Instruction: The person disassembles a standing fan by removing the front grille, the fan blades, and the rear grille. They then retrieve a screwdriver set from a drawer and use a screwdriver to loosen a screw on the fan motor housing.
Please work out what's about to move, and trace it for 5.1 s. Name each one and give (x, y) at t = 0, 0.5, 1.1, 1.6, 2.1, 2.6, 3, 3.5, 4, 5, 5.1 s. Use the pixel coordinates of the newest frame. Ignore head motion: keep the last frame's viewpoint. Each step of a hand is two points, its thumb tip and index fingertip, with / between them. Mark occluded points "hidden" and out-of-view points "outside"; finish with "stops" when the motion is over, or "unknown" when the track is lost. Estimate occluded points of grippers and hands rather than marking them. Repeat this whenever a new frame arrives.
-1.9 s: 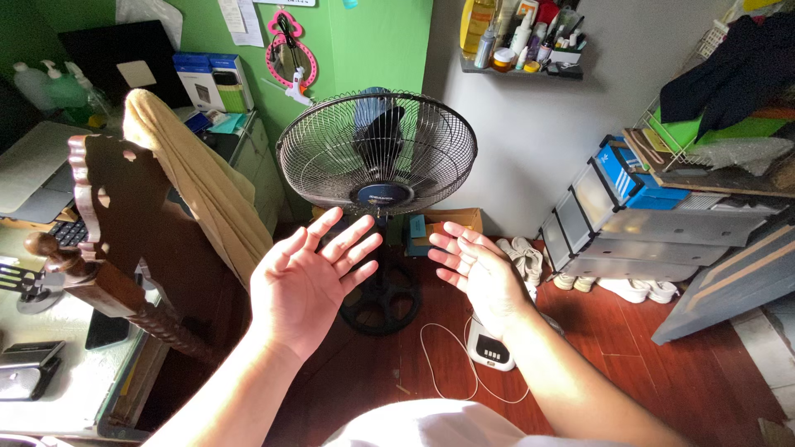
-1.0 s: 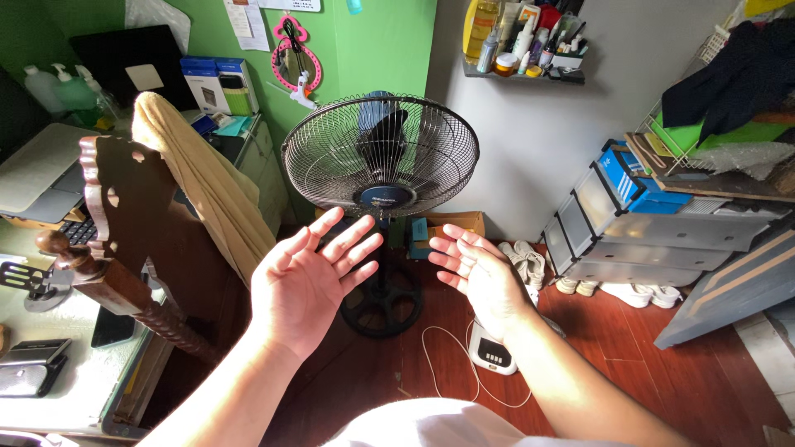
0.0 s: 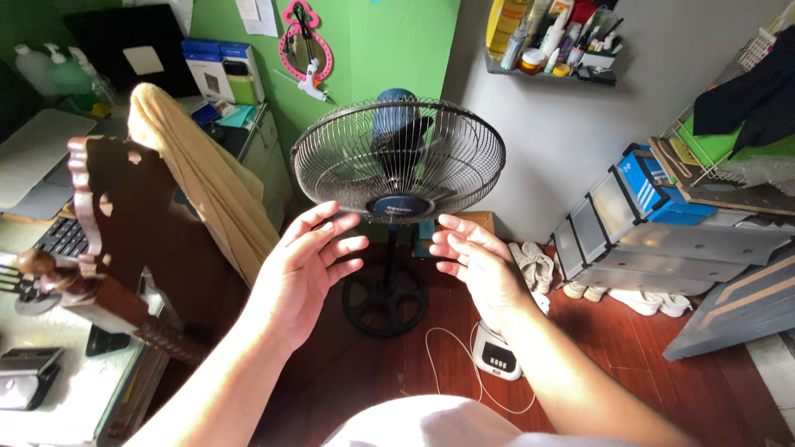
front wire grille with blue badge: (399, 178) (399, 178) (399, 178) (392, 163) (393, 167) (387, 179) (402, 190) (403, 183) (394, 151) (407, 159) (402, 159)
left hand: (326, 225)/(336, 207) (336, 176)/(340, 168) (372, 140)/(376, 128) (387, 130)/(383, 80) (382, 131)/(377, 81) (311, 134)/(301, 112) (285, 160)/(291, 156) (298, 137)/(302, 142) (296, 71)/(293, 98) (399, 52)/(389, 6) (398, 50)/(389, 2)
right hand: (456, 238)/(442, 220) (434, 203)/(425, 202) (423, 171)/(419, 167) (422, 98)/(419, 78) (418, 103)/(416, 90) (424, 110)/(421, 98) (485, 115)/(484, 108) (490, 139)/(491, 131) (484, 71)/(479, 97) (515, 116)/(497, 124) (512, 118)/(492, 127)

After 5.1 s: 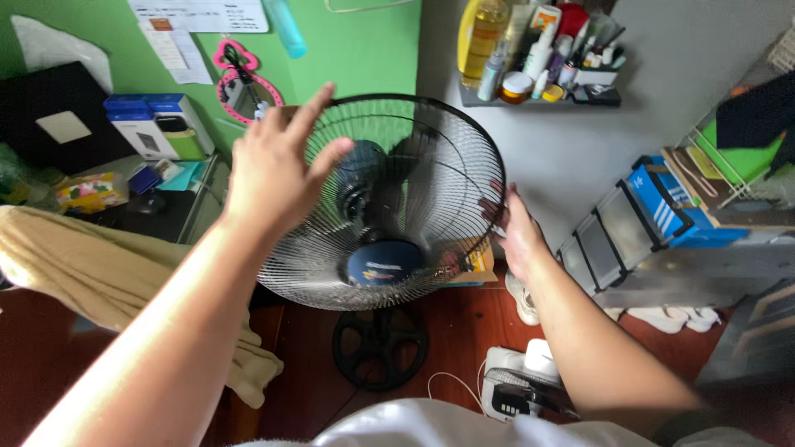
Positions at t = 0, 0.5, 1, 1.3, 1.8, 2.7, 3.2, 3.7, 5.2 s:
front wire grille with blue badge: (379, 221) (347, 210) (352, 209) (351, 214) (357, 211) (369, 212) (366, 217) (371, 223) (374, 224)
standing fan with blue motor and rear grille: (368, 186) (350, 183) (352, 183) (352, 188) (354, 185) (364, 184) (361, 186) (365, 190) (368, 192)
left hand: (351, 146)/(326, 81) (280, 130)/(264, 81) (274, 137)/(258, 88) (274, 140)/(258, 92) (273, 141)/(257, 95) (280, 153)/(262, 108) (282, 159)/(260, 111) (268, 165)/(250, 125) (303, 289)/(317, 284)
right hand: (511, 185)/(485, 190) (460, 244)/(439, 250) (425, 273)/(408, 276) (420, 275)/(409, 275) (421, 279)/(416, 282) (507, 153)/(499, 174) (505, 174)/(500, 187) (516, 185)/(508, 189) (483, 161)/(497, 146)

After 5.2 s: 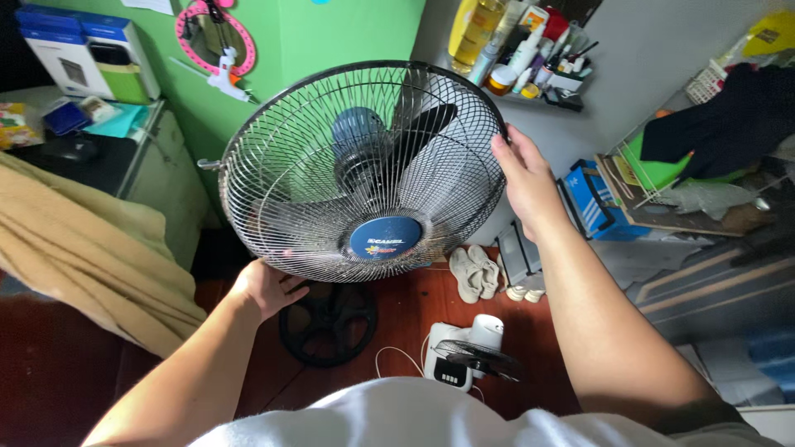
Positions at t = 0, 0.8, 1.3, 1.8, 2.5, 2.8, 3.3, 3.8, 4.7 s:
front wire grille with blue badge: (370, 192) (374, 188) (405, 196) (445, 308) (456, 353) (447, 338) (415, 352) (390, 376) (370, 348)
left hand: (279, 255)/(292, 251) (287, 262)/(302, 261) (272, 249)/(298, 259) (322, 298)/(337, 299) (361, 326)/(359, 304) (362, 323)/(351, 300) (335, 367)/(332, 357) (346, 384)/(337, 391) (368, 364)/(360, 367)
right hand: (496, 140)/(501, 129) (501, 136)/(502, 124) (552, 164)/(540, 156) (589, 278)/(559, 276) (533, 409)/(520, 419) (512, 388)/(499, 393) (471, 394)/(464, 388) (440, 417)/(447, 399) (418, 362)/(416, 354)

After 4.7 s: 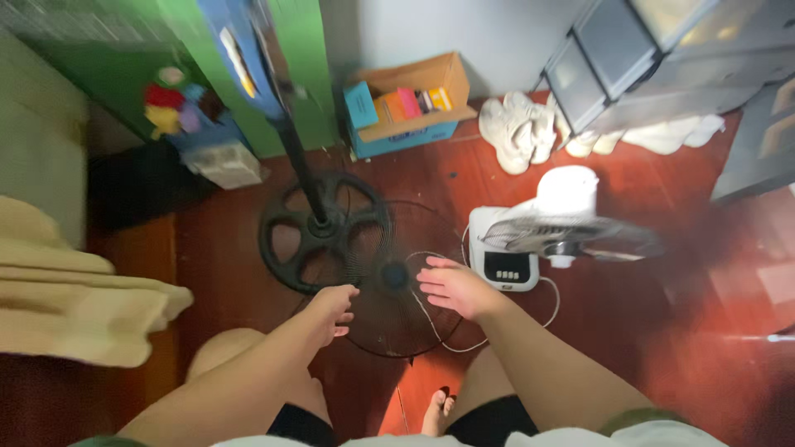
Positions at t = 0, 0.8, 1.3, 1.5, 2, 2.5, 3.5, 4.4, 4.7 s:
standing fan with blue motor and rear grille: (255, 62) (255, 62) (255, 62) outside outside outside stops
left hand: (353, 290)/(345, 294) outside unknown

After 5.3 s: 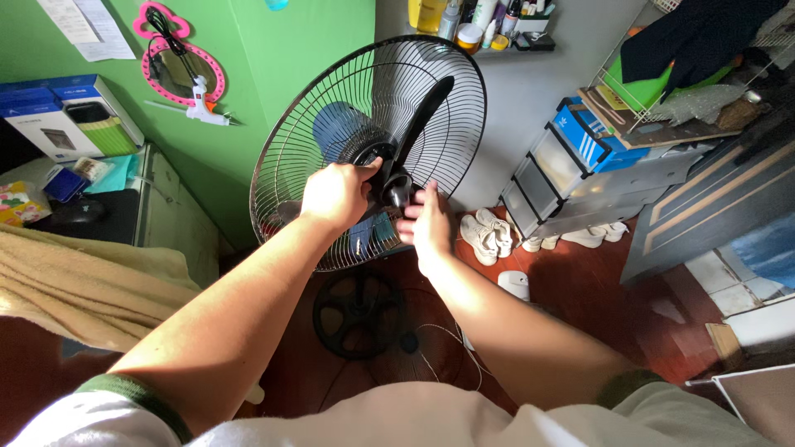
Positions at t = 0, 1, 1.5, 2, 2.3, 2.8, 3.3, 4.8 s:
black three-blade fan propeller: (390, 185) (391, 186) (395, 195) (396, 212) (439, 239) (485, 261) (460, 320) (420, 348)
round black blade cap: (399, 194) (427, 204) (416, 224) (418, 241) (455, 265) (502, 285) (514, 304) hidden
left hand: (365, 185)/(381, 162) (390, 209)/(370, 166) (391, 215)/(375, 178) (377, 212)/(389, 190) (370, 220)/(381, 170) (412, 296)/(411, 296) (411, 349)/(408, 352) (418, 334)/(409, 330)
right hand: (431, 186)/(406, 200) (427, 176)/(423, 186) (416, 169)/(400, 206) (400, 192)/(401, 214) (451, 209)/(437, 237) (512, 233)/(487, 273) (512, 297)/(506, 294) (473, 316)/(464, 315)

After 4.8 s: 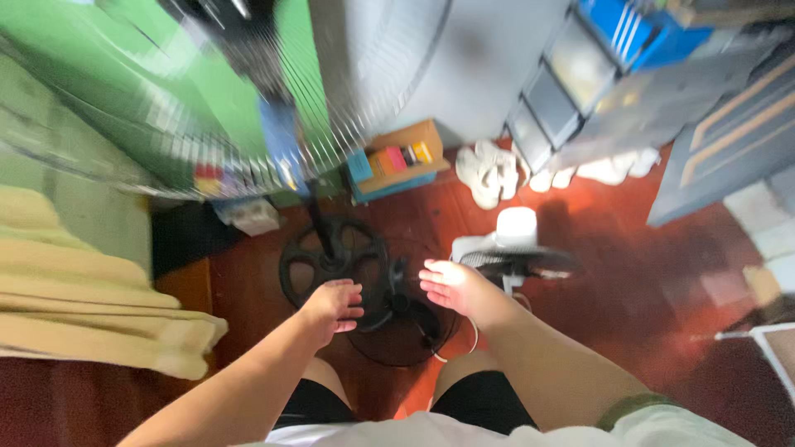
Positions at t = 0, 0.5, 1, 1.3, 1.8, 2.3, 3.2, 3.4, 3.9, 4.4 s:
standing fan with blue motor and rear grille: (230, 25) (230, 25) (245, 18) (246, 14) (250, 12) stops
black plastic grille lock nut: (247, 36) (247, 36) (260, 49) (267, 47) (278, 49) (271, 42) (258, 45) (271, 48) (253, 31) (255, 38)
left hand: (357, 286)/(351, 281) outside outside outside outside outside outside outside outside outside
right hand: (435, 263)/(426, 262) (289, 71)/(285, 96) outside/(210, 65) outside/(220, 59) outside/(247, 66) (201, 51)/(249, 56) (198, 48)/outside outside/(261, 24) (172, 64)/(149, 37) (169, 28)/outside

